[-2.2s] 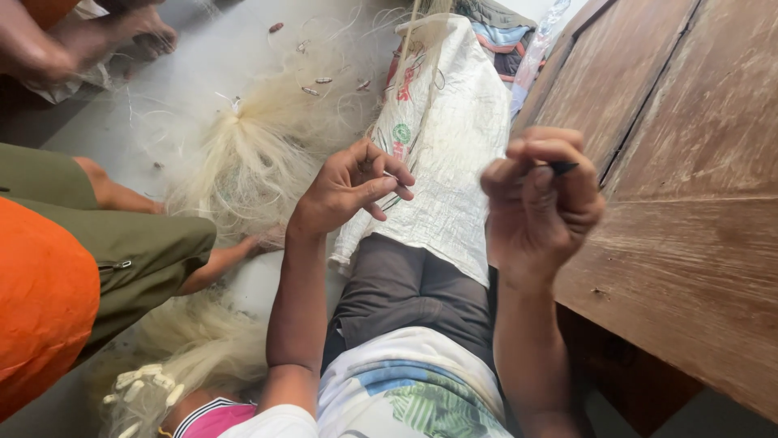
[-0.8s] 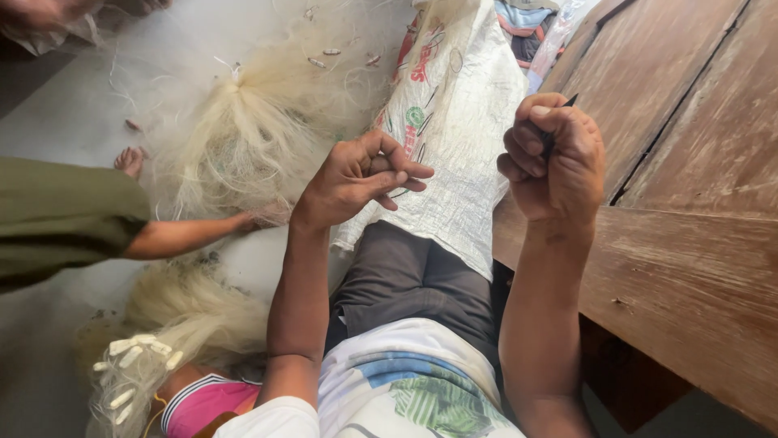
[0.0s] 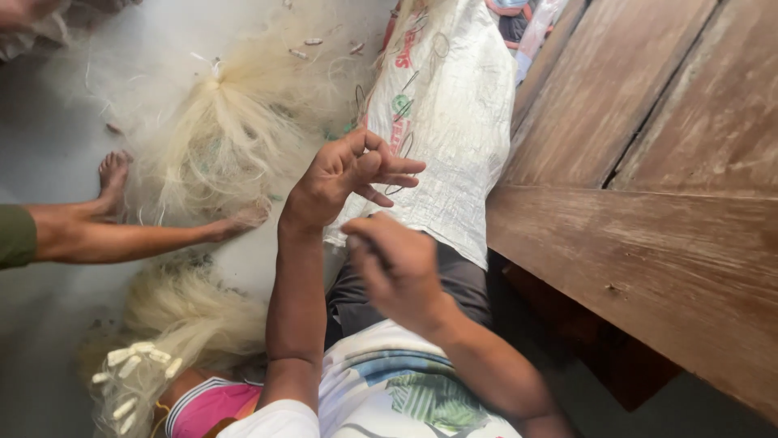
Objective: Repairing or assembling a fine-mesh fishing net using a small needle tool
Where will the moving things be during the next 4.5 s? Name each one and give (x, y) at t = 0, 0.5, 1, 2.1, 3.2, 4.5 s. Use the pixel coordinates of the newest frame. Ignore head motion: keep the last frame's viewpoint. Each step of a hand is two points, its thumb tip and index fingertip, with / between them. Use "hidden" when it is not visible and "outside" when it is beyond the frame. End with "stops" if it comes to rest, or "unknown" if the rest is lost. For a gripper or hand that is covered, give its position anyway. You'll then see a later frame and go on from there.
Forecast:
black netting needle: (368, 247) (362, 246) (460, 166) (427, 164) (461, 166) (410, 177)
fine-mesh fishing net with sinkers: (391, 85) (410, 84) (407, 88) stops
left hand: (373, 155)/(382, 164) (389, 179)/(401, 157) (384, 160)/(392, 157) (387, 163)/(390, 161) (387, 156)/(389, 158) (387, 155)/(394, 153)
right hand: (361, 235)/(345, 225) (357, 242)/(348, 219) (454, 167)/(443, 155) (423, 160)/(413, 162) (452, 169)/(435, 167) (397, 194)/(389, 197)

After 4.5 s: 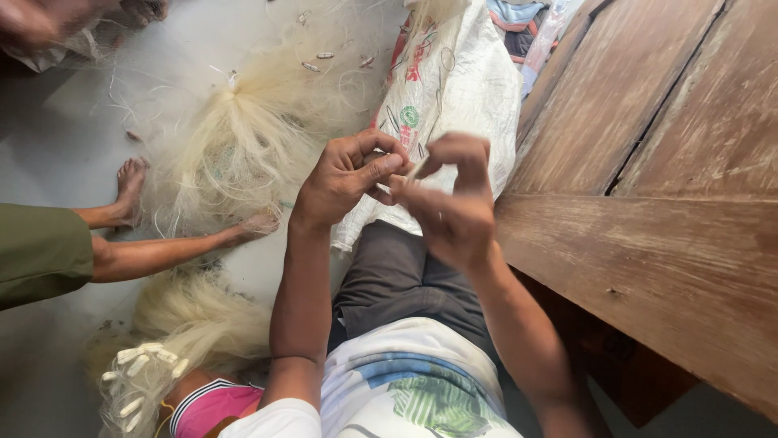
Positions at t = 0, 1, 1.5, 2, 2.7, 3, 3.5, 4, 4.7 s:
black netting needle: (413, 174) (494, 241) (522, 224) (510, 203) (438, 154) (437, 161) (413, 181) (427, 180) (444, 178)
fine-mesh fishing net with sinkers: (408, 91) (410, 87) (409, 91) (412, 95) (412, 94) (409, 93) (413, 93) (427, 88) (413, 87)
left hand: (393, 156)/(399, 154) (394, 177)/(383, 163) (403, 189)/(390, 172) (389, 188)/(377, 184) (382, 183)/(374, 175) (380, 183)/(373, 175) (387, 185)/(384, 175) (394, 192)/(383, 170) (405, 184)/(392, 176)
right hand: (401, 190)/(393, 193) (466, 243)/(451, 245) (497, 233)/(485, 234) (490, 198)/(485, 178) (458, 149)/(433, 152) (452, 155)/(430, 166) (405, 179)/(395, 174) (298, 369)/(278, 374) (446, 175)/(439, 171)

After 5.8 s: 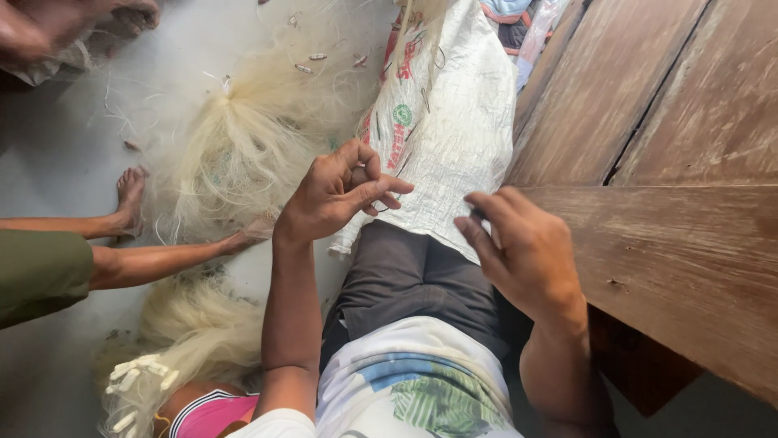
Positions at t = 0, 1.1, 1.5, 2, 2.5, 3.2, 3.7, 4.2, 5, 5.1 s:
black netting needle: (478, 214) (532, 229) (348, 241) (391, 204) (434, 167) (432, 180) (437, 174) (442, 167) (432, 165) (432, 165)
left hand: (385, 188)/(373, 178) (379, 192)/(371, 187) (374, 190)/(366, 182) (372, 173)/(367, 166) (373, 177)/(369, 171) (371, 182)/(367, 174) (373, 182)/(373, 172) (361, 175)/(356, 169) (364, 181)/(360, 173) (365, 180)/(361, 174)
right hand: (462, 219)/(468, 199) (496, 241)/(489, 244) (348, 238)/(339, 215) (405, 234)/(395, 199) (452, 171)/(428, 161) (440, 175)/(426, 172) (390, 196)/(380, 198) (442, 164)/(421, 163) (435, 159)/(414, 160) (435, 159)/(416, 160)

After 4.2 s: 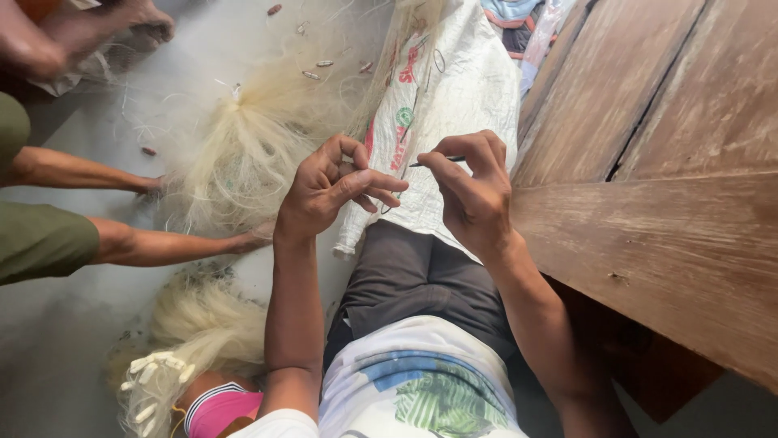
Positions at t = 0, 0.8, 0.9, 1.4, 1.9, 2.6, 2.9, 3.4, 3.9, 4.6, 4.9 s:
black netting needle: (438, 161) (429, 159) (428, 159) (416, 166) (389, 210) (446, 186) (457, 179) (448, 178) (447, 208) (486, 193) (487, 198)
fine-mesh fishing net with sinkers: (401, 90) (396, 89) (396, 89) (396, 90) (397, 89) (400, 88) (397, 86) (391, 82) (384, 87) stops
left hand: (361, 170)/(357, 165) (364, 175)/(361, 169) (365, 175)/(361, 170) (371, 174)/(367, 167) (370, 174)/(371, 167) (374, 179)/(366, 172) (373, 169)/(353, 156) (371, 167)/(344, 163) (366, 178)/(345, 184) (363, 181)/(339, 180) (363, 182)/(339, 182)
right hand: (437, 157)/(417, 156) (432, 153)/(412, 154) (432, 153)/(413, 154) (419, 166)/(408, 147) (373, 236)/(366, 244) (421, 186)/(421, 181) (424, 182)/(419, 180) (418, 180)/(416, 180) (422, 212)/(416, 213) (465, 197)/(458, 196) (466, 204)/(459, 205)

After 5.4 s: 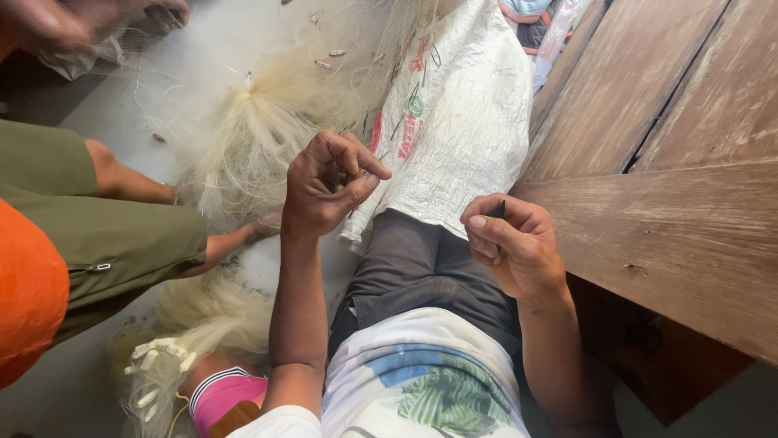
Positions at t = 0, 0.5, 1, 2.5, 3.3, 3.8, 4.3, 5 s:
black netting needle: (497, 213) (521, 224) hidden (415, 261) (438, 138) (409, 136) (396, 154) hidden
fine-mesh fishing net with sinkers: (399, 80) (392, 81) (394, 79) (392, 67) (389, 49) (387, 50) (390, 56) (385, 59)
left hand: (376, 176)/(351, 173) (381, 180)/(359, 181) (375, 168)/(349, 181) (395, 165)/(348, 177) (367, 133)/(333, 165) (374, 136)/(341, 164) (381, 142)/(349, 166) (365, 138)/(335, 165)
right hand: (473, 220)/(467, 218) (496, 236)/(490, 237) (471, 246)/(467, 250) (383, 260)/(368, 251) (444, 139)/(423, 117) (422, 127)/(398, 130) (382, 155)/(372, 152) (420, 170)/(426, 152)

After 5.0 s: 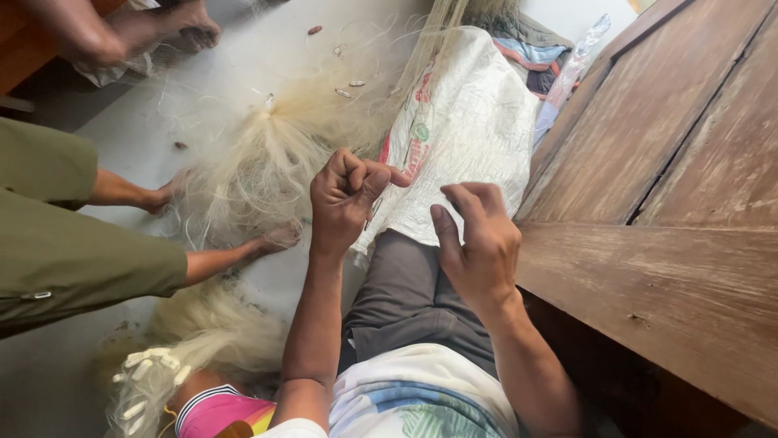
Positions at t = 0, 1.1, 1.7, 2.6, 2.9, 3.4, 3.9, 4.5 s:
black netting needle: hidden hidden hidden hidden hidden (641, 382) (658, 383) (496, 379)
fine-mesh fishing net with sinkers: (411, 100) (406, 121) (404, 102) (419, 107) (452, 118) (441, 120) (426, 119) (420, 121)
left hand: (385, 170)/(354, 193) (366, 192)/(340, 212) (370, 178)/(351, 192) (369, 180)/(353, 183) (384, 194)/(369, 182) (402, 210)/(390, 202) (394, 211)/(387, 202) (392, 221)/(391, 208)
right hand: (435, 205)/(442, 189) (464, 253)/(452, 247) (449, 233)/(450, 217) outside (531, 423)/(518, 405) (626, 374)/(636, 377) (638, 377)/(665, 392) (505, 399)/(500, 353)

